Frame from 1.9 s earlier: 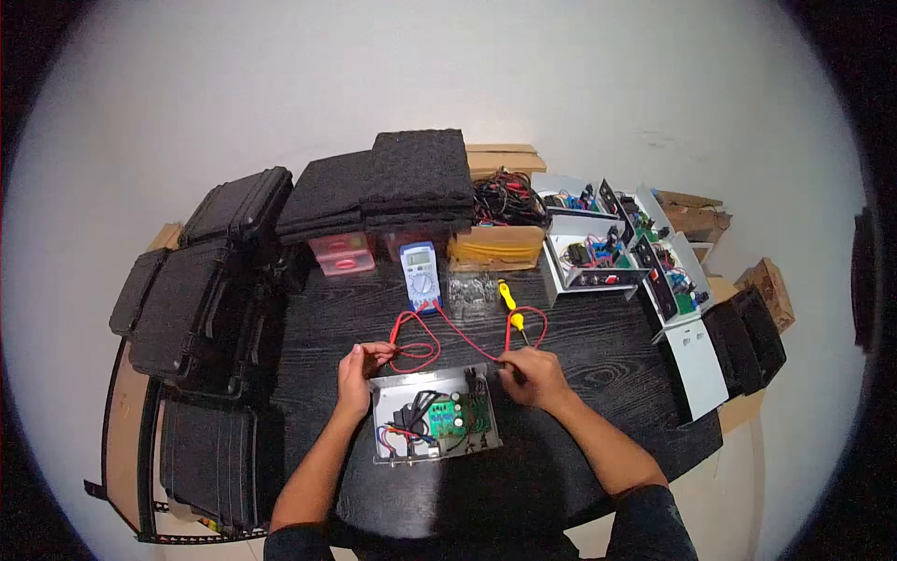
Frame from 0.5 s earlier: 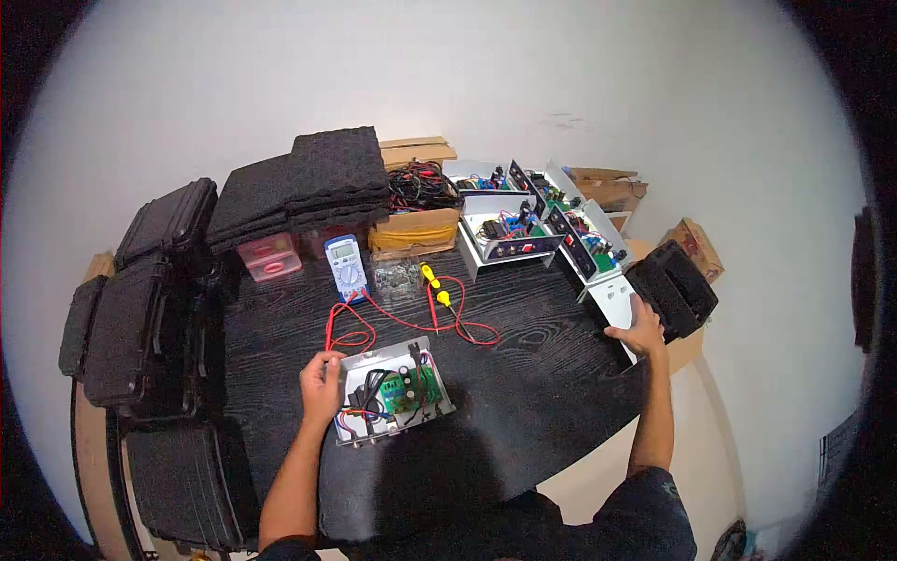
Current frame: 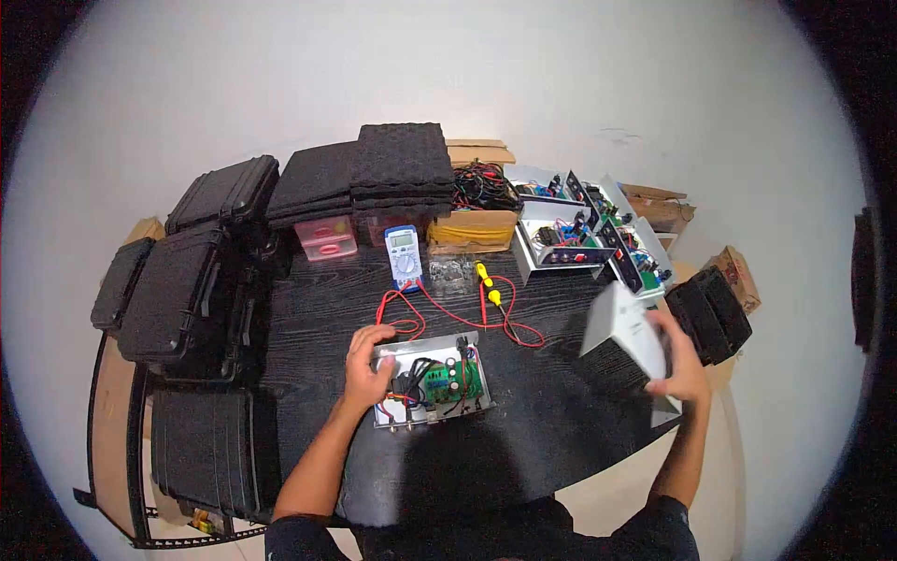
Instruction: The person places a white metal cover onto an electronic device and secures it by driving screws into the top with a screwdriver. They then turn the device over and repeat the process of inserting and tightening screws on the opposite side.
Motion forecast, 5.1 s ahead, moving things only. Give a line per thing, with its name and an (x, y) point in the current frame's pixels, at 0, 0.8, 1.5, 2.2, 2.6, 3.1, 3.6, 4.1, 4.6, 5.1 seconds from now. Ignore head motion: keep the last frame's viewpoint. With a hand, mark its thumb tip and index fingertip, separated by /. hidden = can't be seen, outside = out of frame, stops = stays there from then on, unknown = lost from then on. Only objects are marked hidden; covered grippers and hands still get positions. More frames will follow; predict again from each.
white metal cover: (624, 339) (432, 348) (429, 352) (430, 360) (441, 358) (441, 357) (439, 364) stops
left hand: (396, 356)/(391, 334) (364, 354)/(360, 340) (371, 368)/(372, 336) (387, 375)/(371, 341) (395, 373)/(380, 336) (403, 375)/(375, 337) (391, 385)/(380, 343) (390, 388)/(380, 346) (390, 418)/(378, 341) (389, 435)/(372, 340)
right hand: (645, 391)/(651, 314) (489, 361)/(481, 319) (483, 352)/(479, 327) (472, 362)/(476, 336) (485, 359)/(483, 332) (486, 359)/(486, 329) (482, 366)/(484, 332) (485, 369)/(482, 331) (510, 402)/(491, 326) (506, 413)/(490, 324)

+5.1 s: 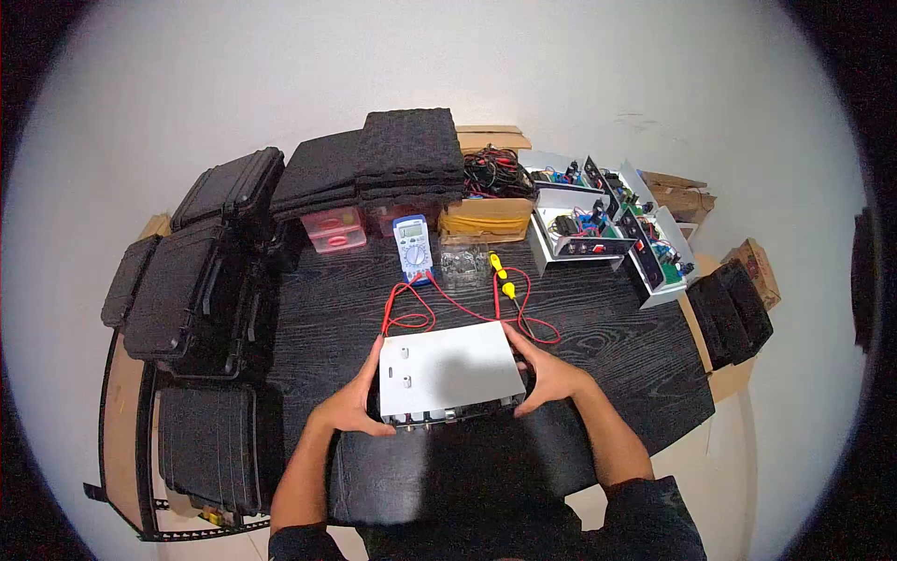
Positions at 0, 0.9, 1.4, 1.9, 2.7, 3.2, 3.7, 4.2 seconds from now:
white metal cover: (450, 369) (445, 376) (443, 376) (443, 377) (444, 379) (445, 376) (460, 333) (441, 325)
electronic device chassis with green circuit board: (451, 412) (451, 412) (451, 412) (451, 412) (451, 412) (471, 401) (487, 392) (457, 382)
left hand: (393, 435)/(377, 337) (389, 437)/(377, 339) (385, 434)/(376, 337) (391, 430)/(377, 336) (391, 434)/(376, 338) (450, 429)/(461, 336) (462, 394)/(437, 288) (454, 393)/(416, 299)
right hand: (517, 416)/(502, 321) (511, 419)/(505, 324) (509, 422)/(502, 328) (509, 421)/(502, 330) (509, 421)/(503, 329) (511, 423)/(506, 329) (486, 410)/(491, 345) (469, 398)/(462, 343)

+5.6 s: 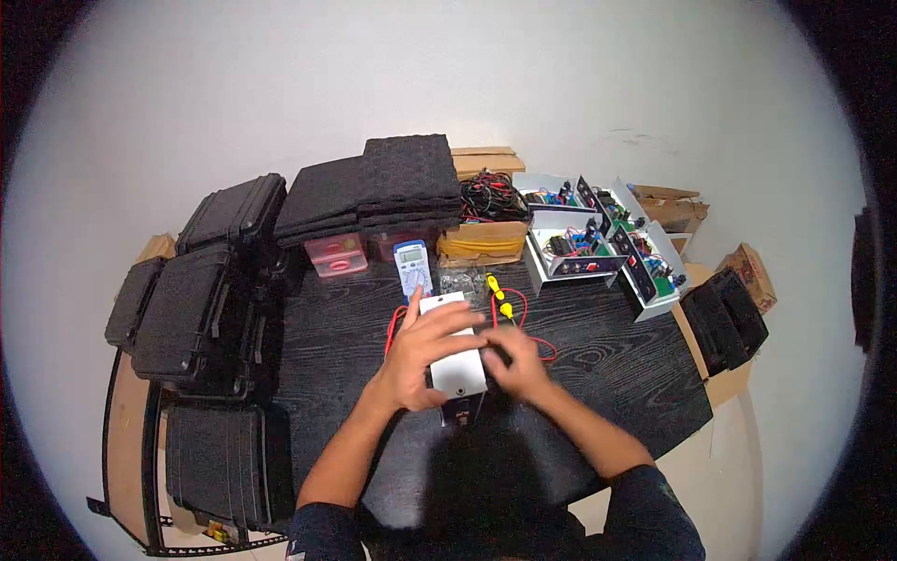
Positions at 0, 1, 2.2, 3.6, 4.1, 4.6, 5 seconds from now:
right hand: (485, 355)/(482, 336) (468, 258)/(469, 253) (477, 397)/(465, 385) (472, 400)/(466, 382) (464, 397)/(467, 381) (465, 396)/(463, 383) (464, 395)/(460, 380)

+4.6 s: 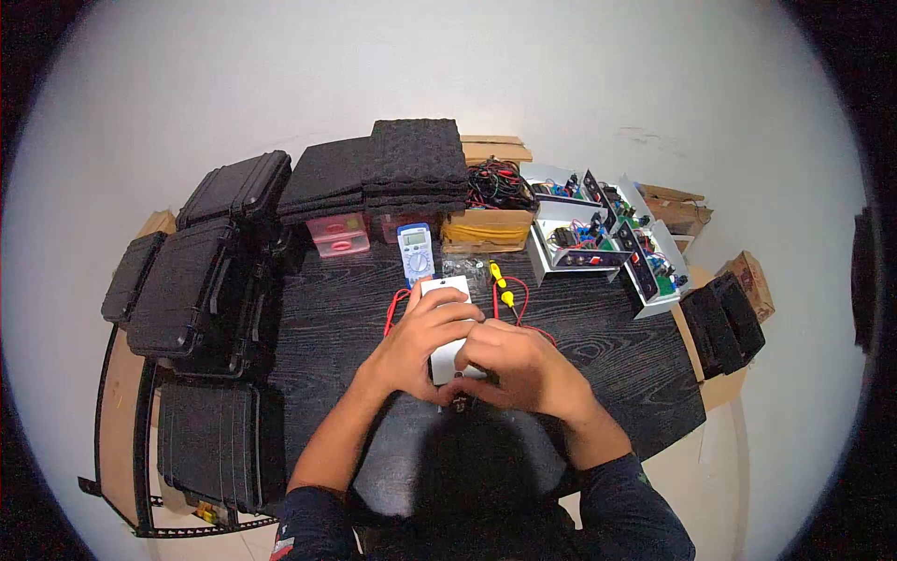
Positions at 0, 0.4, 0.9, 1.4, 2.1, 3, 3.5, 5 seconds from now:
right hand: (466, 382)/(465, 368) (466, 380)/(462, 364) (470, 385)/(463, 370) (463, 377)/(465, 363) (476, 259)/(479, 254) (478, 265)/(480, 261) (476, 255)/(474, 250) (456, 284)/(447, 277)

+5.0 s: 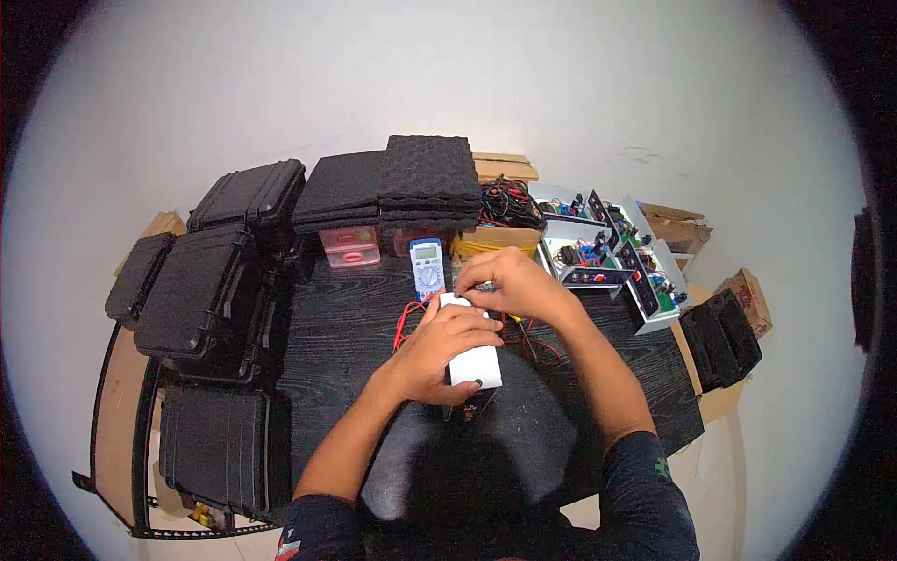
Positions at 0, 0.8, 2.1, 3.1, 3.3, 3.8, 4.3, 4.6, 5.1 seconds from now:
yellow and black screwdriver: (516, 316) (516, 316) (525, 295) (472, 221) (468, 221) (450, 224) (463, 224) (453, 226) (456, 233)
right hand: (472, 297)/(463, 290) (459, 296)/(471, 284) (510, 286)/(521, 276) (474, 205)/(469, 174) (463, 212)/(464, 177) (438, 232)/(442, 209) (442, 223)/(443, 201) (440, 231)/(444, 213) (438, 240)/(439, 217)

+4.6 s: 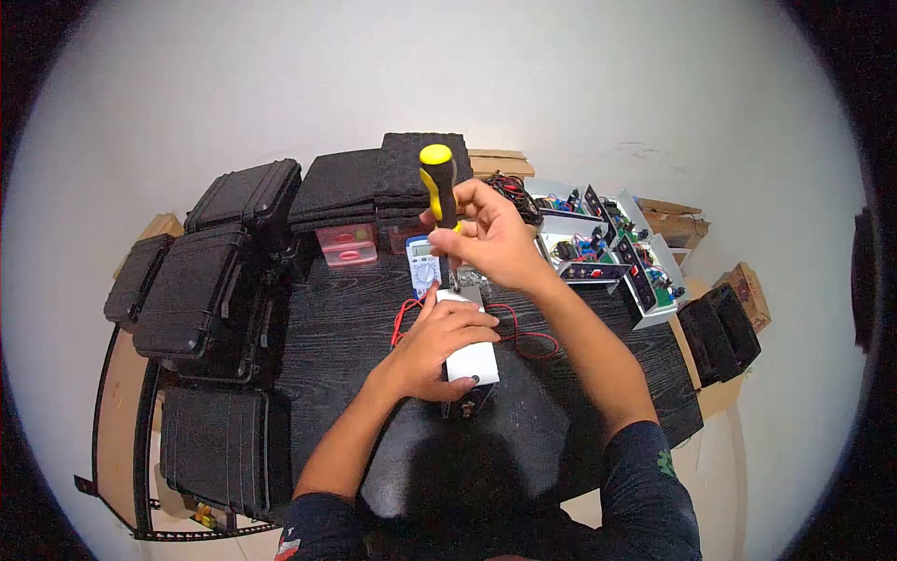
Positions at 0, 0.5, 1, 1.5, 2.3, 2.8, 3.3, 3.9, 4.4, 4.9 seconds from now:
yellow and black screwdriver: (447, 223) (451, 230) (440, 230) (445, 227) (448, 226) (452, 225) (462, 221) (483, 205) (506, 307) (516, 308)
right hand: (434, 228)/(438, 210) (432, 236)/(433, 213) (428, 246)/(426, 218) (437, 242)/(438, 217) (438, 244)/(440, 221) (442, 241)/(448, 213) (445, 229)/(444, 213) (478, 190)/(465, 177) (514, 303)/(480, 277) (526, 303)/(490, 276)

